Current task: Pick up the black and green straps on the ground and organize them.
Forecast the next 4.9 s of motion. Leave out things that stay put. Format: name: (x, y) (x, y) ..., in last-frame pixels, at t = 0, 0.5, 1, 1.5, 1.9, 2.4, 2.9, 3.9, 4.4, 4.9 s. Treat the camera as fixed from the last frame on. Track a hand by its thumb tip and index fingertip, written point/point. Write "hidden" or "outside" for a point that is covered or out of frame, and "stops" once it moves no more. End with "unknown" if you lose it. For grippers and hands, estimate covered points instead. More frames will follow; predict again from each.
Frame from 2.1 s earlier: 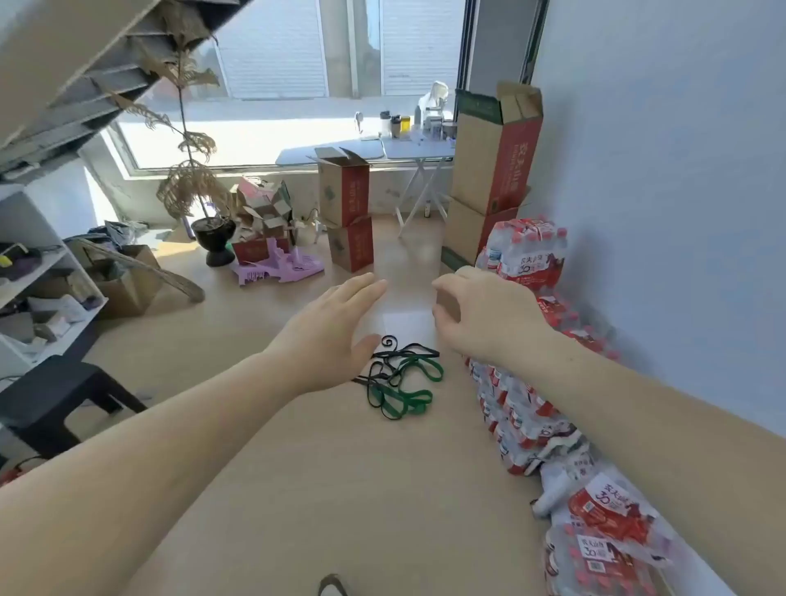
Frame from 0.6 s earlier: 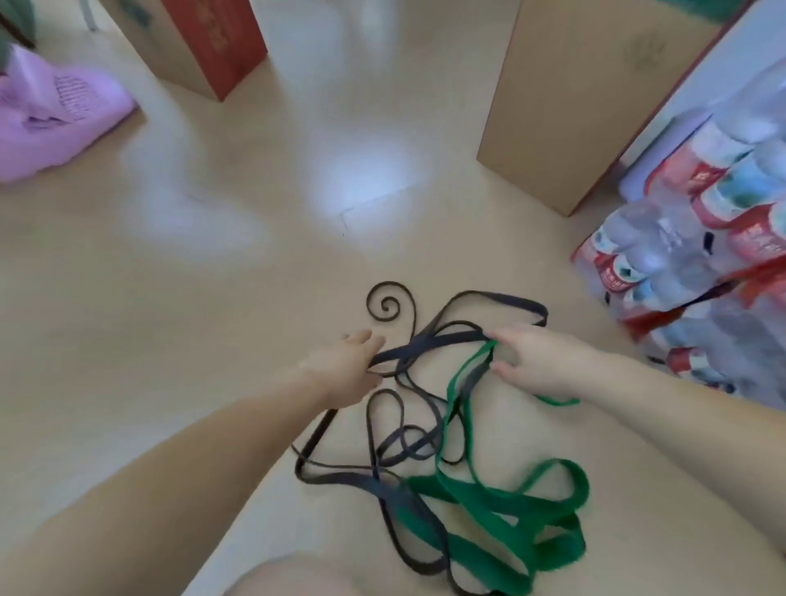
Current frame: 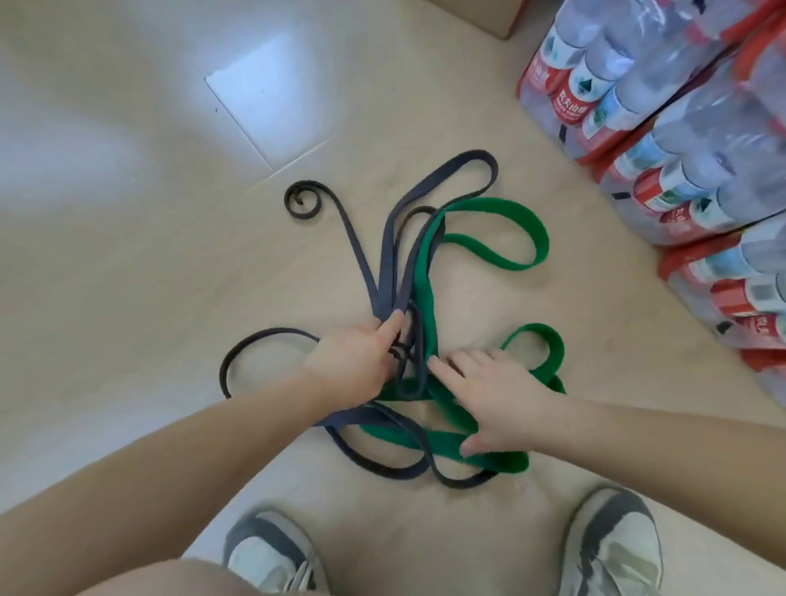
wide black strap: (395, 313) (387, 337) (396, 280) (328, 248) (332, 247) (327, 242) (308, 263) (321, 269) (327, 254) (331, 263)
green strap: (454, 369) (453, 368) (467, 276) (451, 267) (438, 269) (428, 272) (417, 277) (396, 312) (393, 308) (390, 317)
thin black strap with curled end: (350, 240) (338, 264) (329, 219) (312, 196) (314, 200) (307, 197) stops
left hand: (395, 355)/(400, 306) (369, 394)/(392, 365) (366, 280)/(384, 255) (335, 302)/(326, 208) (323, 331)/(306, 253) (292, 296)/(292, 267) (306, 293)/(274, 267) (298, 277)/(313, 318) (309, 282)/(298, 262) (323, 290)/(314, 261)
right hand: (457, 446)/(430, 356) (453, 483)/(446, 361) (468, 320)/(453, 264) (424, 244)/(434, 211) (394, 203)/(396, 132) (369, 219)/(399, 195) (381, 252)/(407, 215) (396, 260)/(392, 242) (382, 289)/(380, 236) (372, 306)/(368, 254)

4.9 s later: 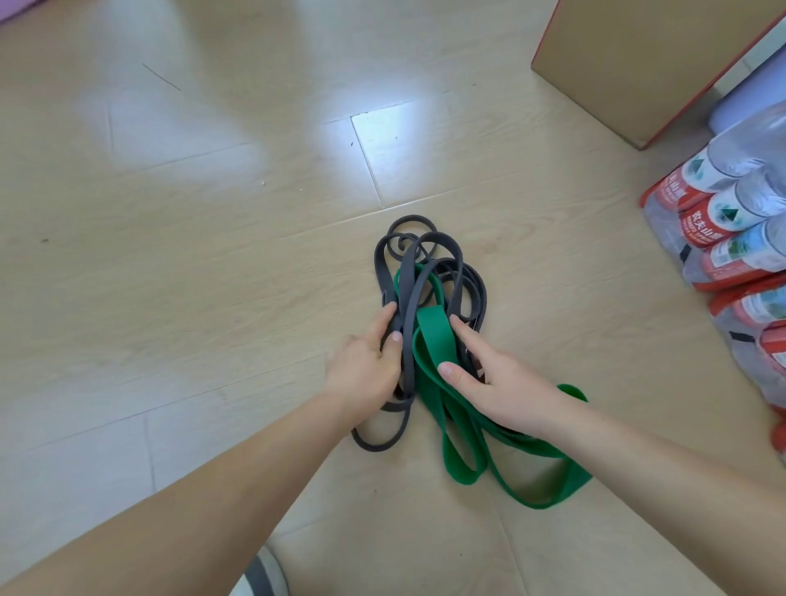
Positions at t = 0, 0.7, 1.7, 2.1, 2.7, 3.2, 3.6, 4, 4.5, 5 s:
wide black strap: (409, 307) (421, 297) hidden hidden hidden hidden hidden hidden hidden hidden
left hand: (396, 332)/(395, 301) (420, 338)/(428, 353) unknown
right hand: (442, 365)/(451, 312) (437, 365)/(425, 340) unknown

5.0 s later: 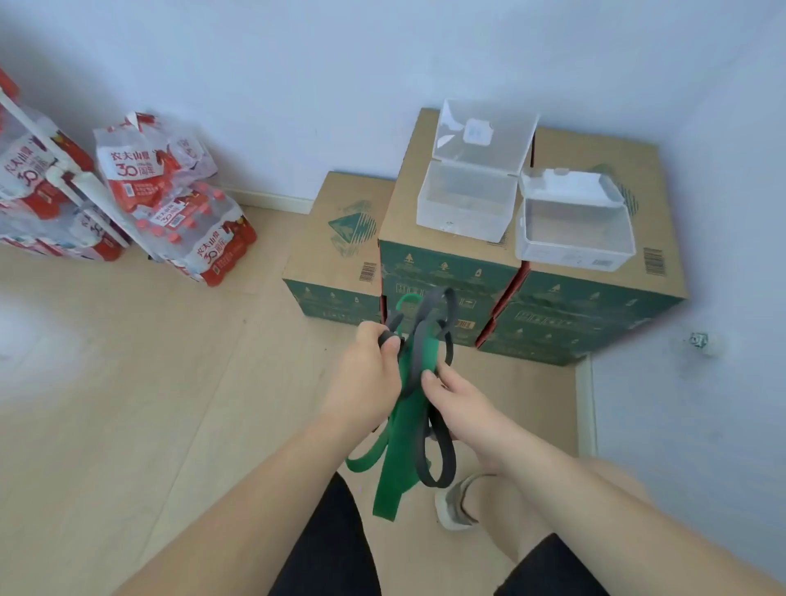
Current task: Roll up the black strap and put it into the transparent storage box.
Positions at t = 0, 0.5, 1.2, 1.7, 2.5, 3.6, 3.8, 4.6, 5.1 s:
wide black strap: (424, 356) (370, 297) (391, 279) (397, 270) (413, 282) (409, 267) (423, 261) (426, 298) (423, 298)
green strap: (403, 430) (383, 417) stops
left hand: (393, 336)/(392, 337) (366, 284)/(361, 297) (393, 280)/(395, 263) (404, 274)/(399, 254) (396, 292)/(386, 281) (413, 323)/(409, 314) (400, 302)/(395, 298) (427, 309)/(433, 267) (413, 311)/(426, 261)
right hand: (423, 370)/(413, 357) (389, 326)/(391, 283) (399, 298)/(392, 285) (396, 290)/(392, 269) (436, 264)/(439, 287) (420, 263)/(426, 253) (457, 259)/(462, 252) (432, 307)/(429, 284) (421, 310)/(418, 292)

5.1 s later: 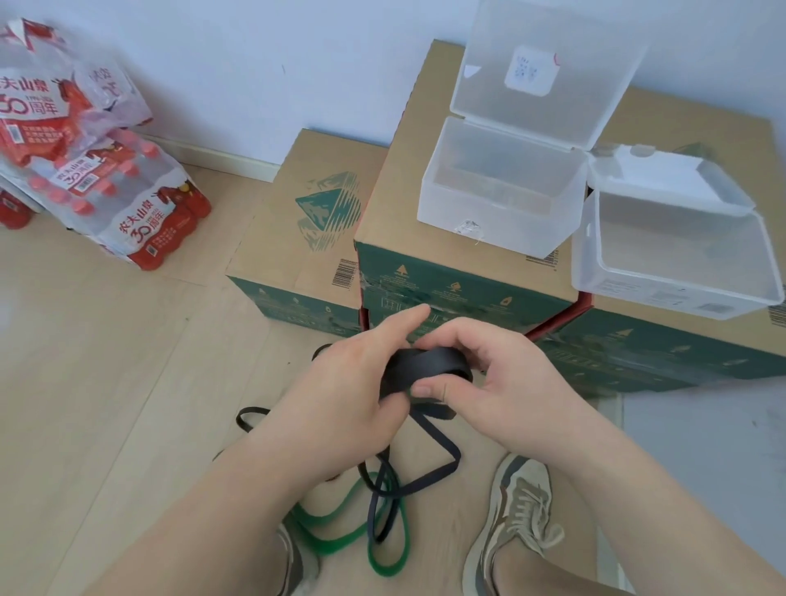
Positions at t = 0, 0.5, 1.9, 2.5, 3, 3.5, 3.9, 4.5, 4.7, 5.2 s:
wide black strap: (424, 366) (429, 342) (415, 350) (465, 373) (406, 408) (473, 333) (450, 344) (424, 335) (461, 334) (454, 369)
left hand: (404, 389)/(433, 299) (421, 365)/(408, 313) (433, 435)/(425, 386) (459, 410)/(474, 333) (423, 393)/(406, 303) (435, 422)/(445, 420) (422, 359)/(446, 367) (390, 425)/(428, 404) (406, 426)/(420, 415) (429, 400)/(458, 359)
right hand: (417, 386)/(415, 355) (434, 368)/(442, 342) (442, 334)/(442, 316) (502, 445)/(532, 336) (450, 370)/(425, 345) (541, 306)/(560, 291) (489, 371)/(484, 278) (441, 349)/(443, 324) (513, 327)/(525, 302) (458, 428)/(457, 314)

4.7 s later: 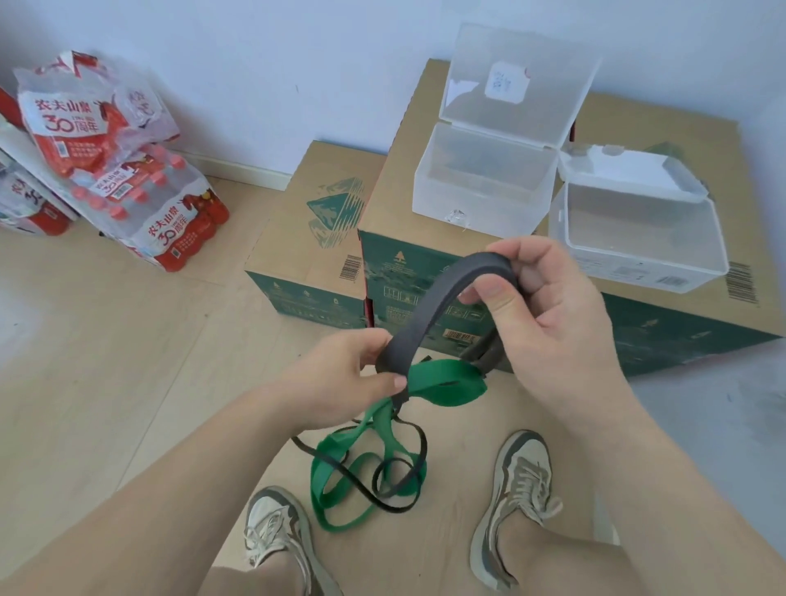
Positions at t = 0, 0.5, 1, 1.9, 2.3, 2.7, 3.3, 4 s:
wide black strap: (442, 292) (435, 318) (435, 332) (469, 339) (452, 348) (443, 344) (441, 313) (454, 313)
green strap: (375, 436) (375, 436) (397, 410) (402, 395) (392, 377) (371, 358) (368, 378) (380, 366)
left hand: (400, 377)/(412, 368) (417, 346)/(439, 311) (407, 360)/(414, 305) (417, 376)/(424, 337) (401, 347)/(404, 307) (355, 267)/(350, 238) (382, 402)/(363, 364) (395, 350)/(395, 290)
right hand: (479, 278)/(485, 256) (437, 361)/(437, 274) (424, 346)/(431, 329) (478, 347)/(461, 325) (461, 350)/(464, 341) (454, 354)/(449, 338) (444, 315)/(430, 293) (460, 323)/(451, 287)

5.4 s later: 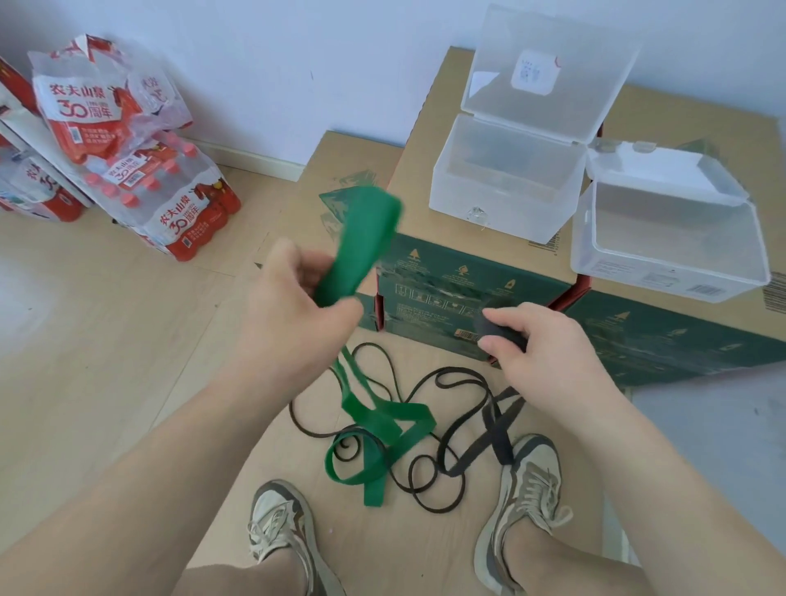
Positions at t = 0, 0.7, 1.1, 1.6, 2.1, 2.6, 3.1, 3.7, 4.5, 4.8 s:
wide black strap: (494, 338) (449, 299) (445, 314) (433, 326) (437, 325) (435, 317) (451, 355) (451, 348) (440, 343) (442, 352)
green strap: (356, 338) (377, 431) stops
left hand: (354, 297)/(336, 267) (418, 350)/(389, 319) (405, 323)/(393, 293) (416, 338)/(427, 296) (420, 322)/(424, 314) (414, 315)/(427, 304) (419, 317)/(414, 319) (422, 324)/(436, 318) (413, 309)/(405, 305) (431, 327)/(395, 334)
right hand: (485, 334)/(482, 306) (492, 302)/(466, 284) (480, 332)/(462, 317) (454, 336)/(443, 308) (447, 336)/(452, 319) (442, 326)/(449, 327) (440, 311)/(451, 313) (444, 319)/(452, 310) (445, 311)/(442, 309) (439, 319)/(435, 306)

